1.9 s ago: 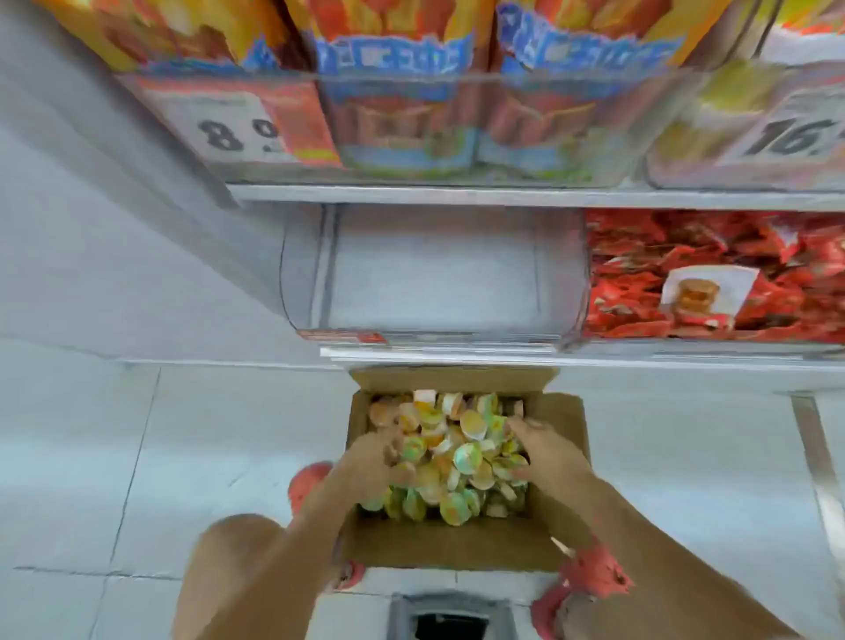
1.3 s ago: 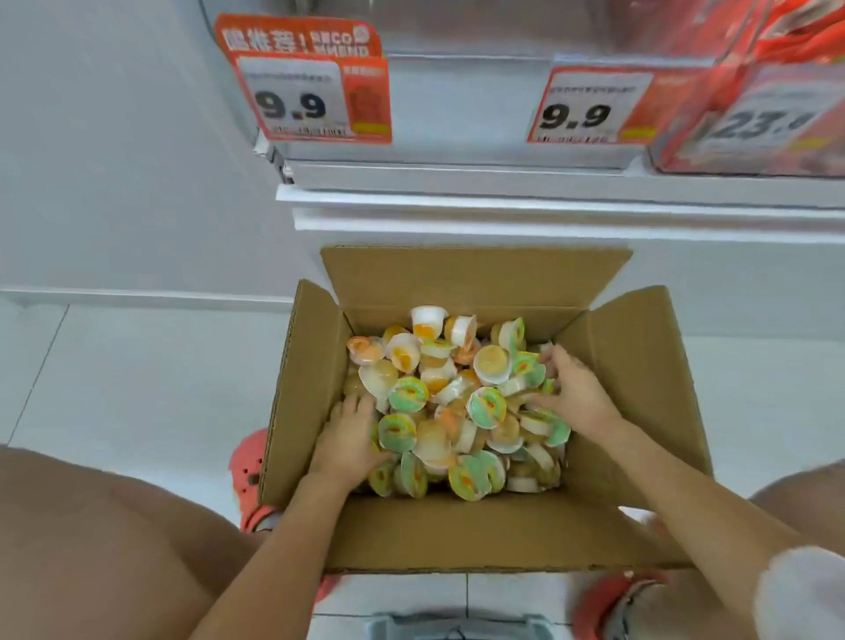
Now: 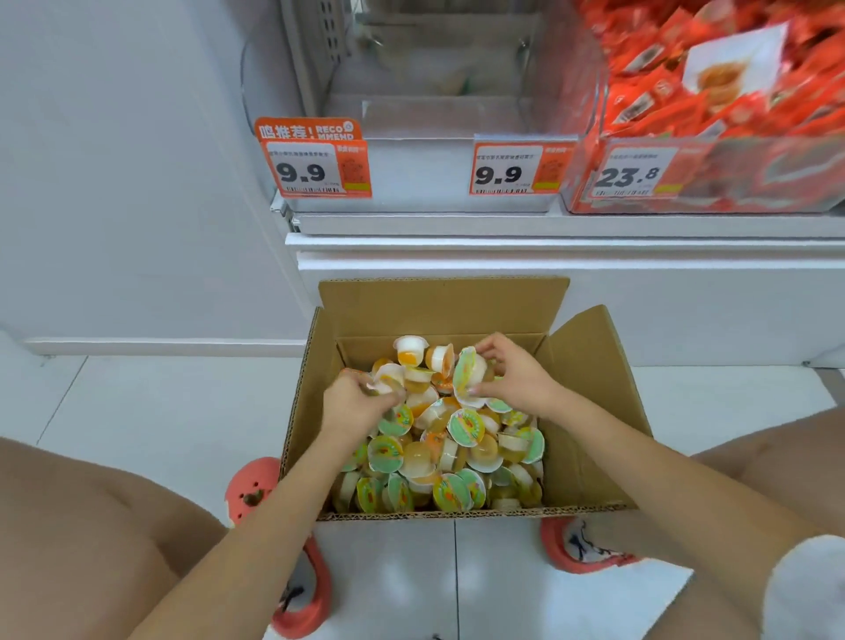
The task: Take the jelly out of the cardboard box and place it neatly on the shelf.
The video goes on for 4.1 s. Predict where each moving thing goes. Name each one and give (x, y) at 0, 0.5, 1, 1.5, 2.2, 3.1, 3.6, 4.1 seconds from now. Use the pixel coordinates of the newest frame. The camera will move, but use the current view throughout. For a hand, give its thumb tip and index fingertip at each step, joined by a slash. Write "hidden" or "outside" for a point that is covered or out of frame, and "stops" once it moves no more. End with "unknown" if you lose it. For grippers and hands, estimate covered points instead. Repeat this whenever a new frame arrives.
yellow jelly cup with green lid: (469, 376) (438, 270) (433, 186) (446, 135) (337, 80) (379, 151) stops
yellow jelly cup with yellow-green lid: (384, 383) (397, 280) (400, 216) (411, 177) (340, 106) (352, 109) stops
left hand: (403, 392)/(376, 387) (414, 242)/(426, 280) (399, 140)/(438, 172) (383, 112)/(420, 156) (308, 131)/(323, 122) (289, 162)/(281, 152) (362, 431)/(377, 418) (400, 454)/(394, 420)
right hand: (463, 393)/(472, 356) (429, 300)/(426, 241) (417, 204)/(413, 125) (403, 158)/(415, 83) (316, 98)/(333, 69) (393, 87)/(382, 72) (444, 430)/(431, 411) (461, 444)/(462, 405)

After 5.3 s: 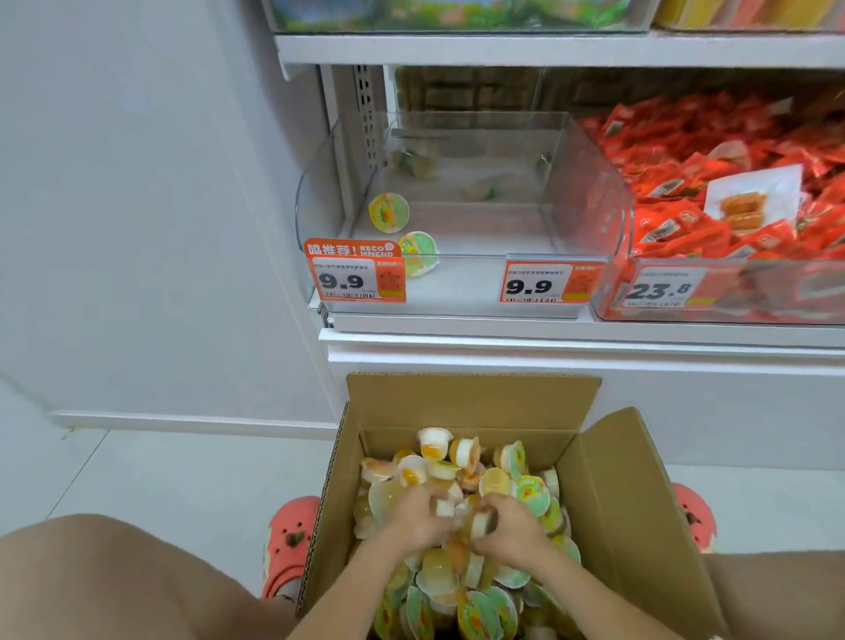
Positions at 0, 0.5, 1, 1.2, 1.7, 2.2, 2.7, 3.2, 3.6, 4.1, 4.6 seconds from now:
yellow jelly cup with green lid: (417, 252) (417, 252) (422, 250) (408, 242) (410, 161) (386, 183) (376, 183) stops
yellow jelly cup with green lid: hidden hidden hidden hidden hidden hidden hidden hidden hidden (484, 414) (529, 484)
left hand: (463, 517)/(447, 491) (437, 416)/(441, 398) (388, 203)/(397, 192) (402, 207)/(404, 194) (404, 200)/(375, 164) (371, 195)/(354, 174) (307, 206)/(323, 188) (294, 237)/(329, 188) (311, 230)/(331, 173) (339, 259)/(322, 232) (400, 547)/(419, 531)
right hand: (466, 540)/(472, 512) (460, 381)/(460, 375) (385, 247)/(408, 238) (395, 264)/(411, 240) (387, 166)/(416, 154) (375, 198)/(391, 179) (363, 206)/(381, 180) (367, 205)/(379, 179) (366, 211)/(387, 171) (453, 201)/(454, 183) (512, 538)/(498, 499)

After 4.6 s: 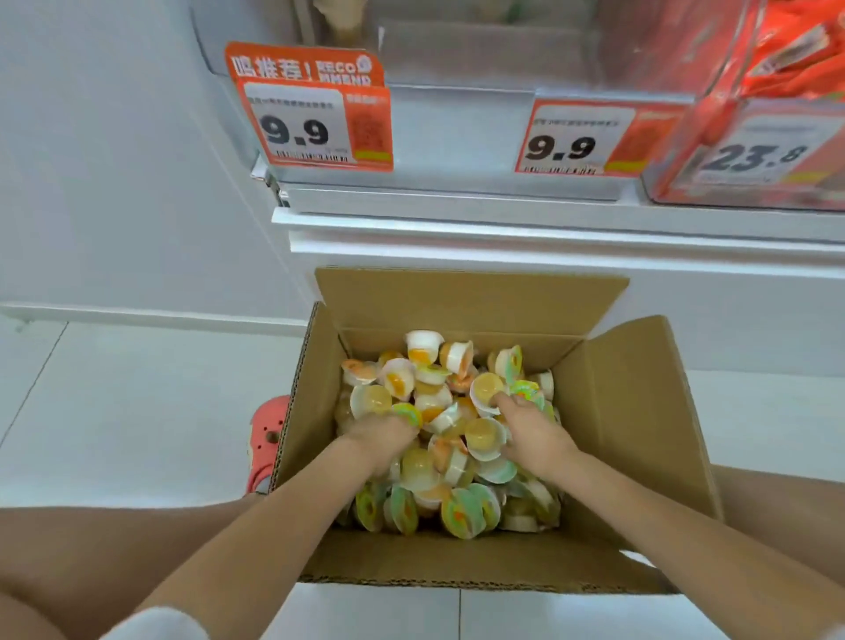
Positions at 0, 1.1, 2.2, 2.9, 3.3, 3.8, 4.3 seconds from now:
yellow jelly cup with green lid: (526, 395) (553, 70) outside outside stops
yellow jelly cup with green lid: hidden (446, 207) outside (325, 42) stops
left hand: (383, 451)/(404, 435) (480, 152)/(505, 158) outside (229, 76)/(230, 51) (231, 73)/(232, 38) (245, 173)/(264, 170) (385, 422)/(405, 407)
right hand: (501, 444)/(489, 405) (513, 224)/(481, 127) outside (308, 49)/outside (311, 52)/outside (429, 64)/(437, 23) (526, 446)/(527, 405)

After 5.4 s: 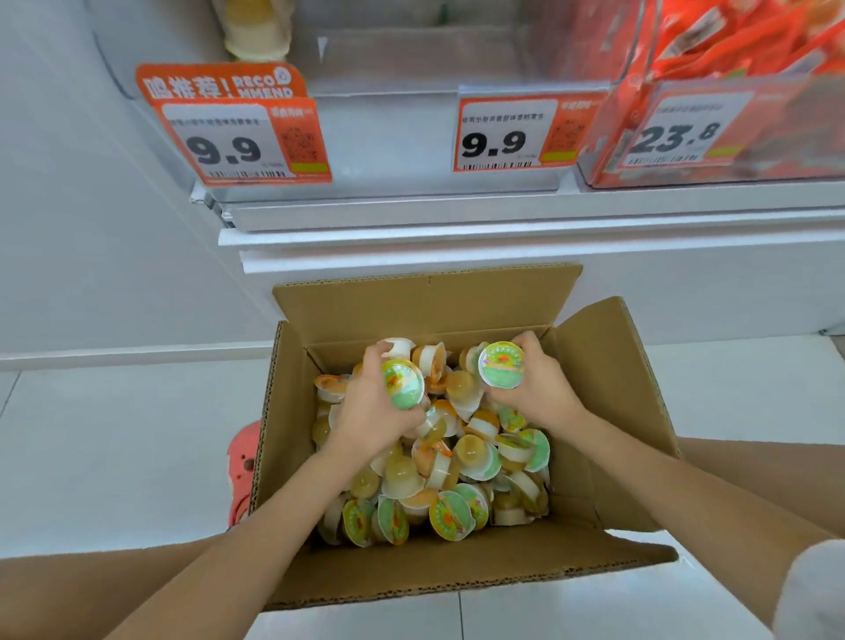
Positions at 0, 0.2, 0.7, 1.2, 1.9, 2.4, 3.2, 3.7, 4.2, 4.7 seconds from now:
yellow jelly cup with green lid: (502, 366) (504, 307) (483, 189) (469, 194) (453, 200) outside (251, 73) (247, 63) stops
yellow jelly cup with green lid: (401, 383) (396, 338) (400, 240) (385, 208) (370, 224) (231, 17) (231, 95) (225, 85) hidden hidden
left hand: (423, 408)/(395, 346) (413, 371)/(400, 310) (471, 319)/(417, 220) (471, 278)/(421, 139) (473, 279)/(403, 120) (182, 167)/(174, 129) (190, 159)/(175, 126) (173, 160)/(169, 136) (347, 401)/(359, 390) (481, 460)/(475, 436)
right hand: (484, 387)/(508, 355) (472, 345)/(512, 289) (433, 267)/(455, 166) (451, 245)/(428, 196) (423, 247)/(392, 185) (242, 44)/outside (246, 112)/(247, 47) (245, 88)/(260, 9) (482, 363)/(468, 336) (529, 421)/(512, 382)

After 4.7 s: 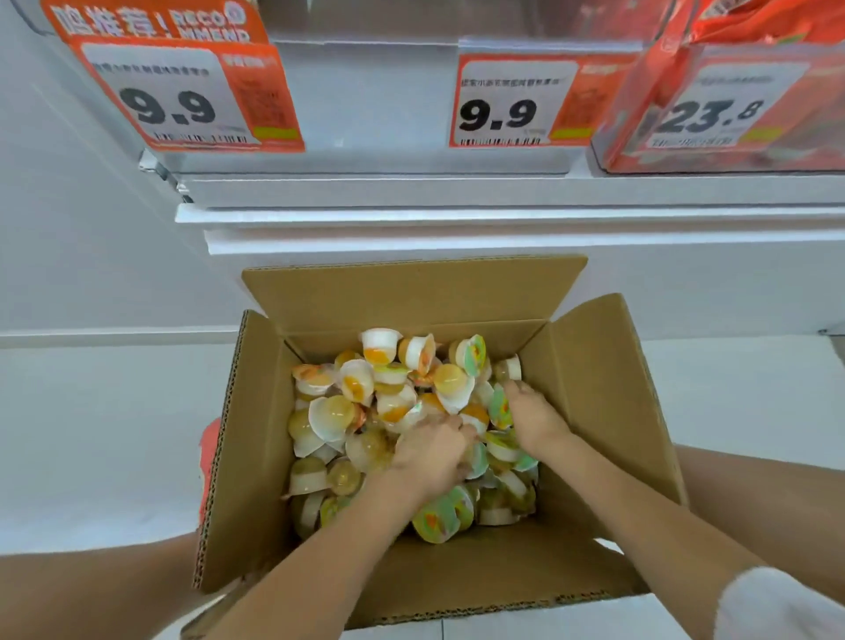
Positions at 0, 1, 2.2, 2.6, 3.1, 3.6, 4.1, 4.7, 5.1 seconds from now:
yellow jelly cup with green lid: (502, 405) (480, 342) outside outside (142, 24) stops
yellow jelly cup with green lid: hidden (407, 369) outside hidden hidden hidden hidden hidden hidden
left hand: (469, 460)/(463, 433) (419, 422)/(392, 355) (137, 180)/(82, 97) (161, 211)/(163, 148) (211, 215)/(213, 159) (208, 216)/(211, 164) (216, 249)/(213, 206) (350, 450)/(363, 437) (419, 464)/(439, 442)
right hand: (521, 417)/(504, 375) (450, 360)/(448, 305) outside (183, 66)/(133, 17) (175, 89)/(121, 18) (183, 82)/(122, 34) outside (531, 434)/(506, 409) (532, 446)/(507, 417)

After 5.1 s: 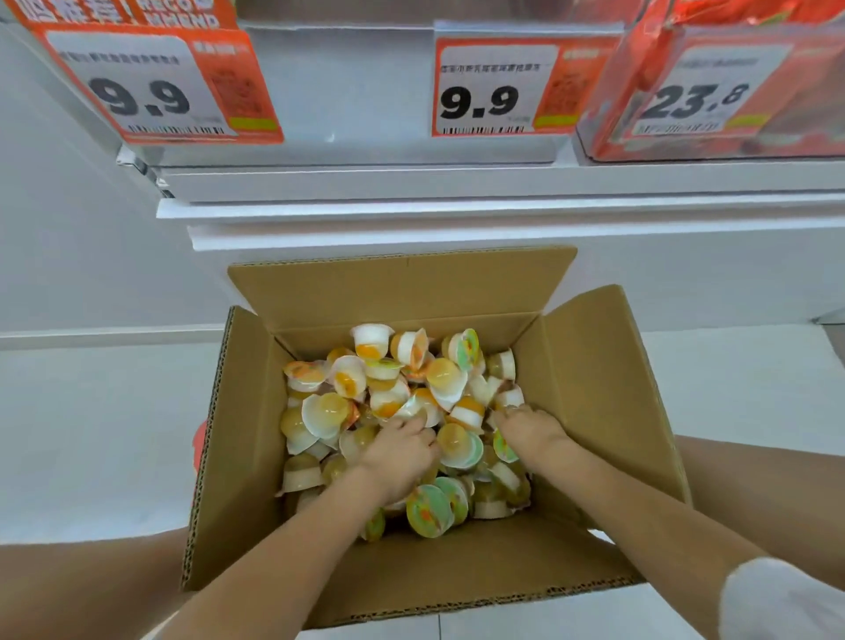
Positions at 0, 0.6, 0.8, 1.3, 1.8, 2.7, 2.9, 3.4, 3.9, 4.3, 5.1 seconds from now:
yellow jelly cup with green lid: (507, 443) (499, 380) (497, 331) (470, 236) (428, 216) outside outside outside outside outside outside
yellow jelly cup with green lid: hidden (403, 380) (390, 330) (370, 258) (341, 271) hidden hidden hidden hidden hidden outside
left hand: (414, 460)/(434, 437) (397, 362)/(420, 370) (373, 303)/(423, 314) (387, 192)/(443, 226) (359, 187)/(446, 215) (107, 76)/outside (105, 80)/outside (107, 79)/outside (104, 80)/outside (103, 74)/outside (217, 294)/(200, 295)
right hand: (526, 440)/(502, 411) (494, 423)/(499, 362) (486, 394)/(484, 281) (423, 319)/(407, 132) (368, 332)/(339, 145) outside outside outside outside outside (473, 276)/(466, 269)

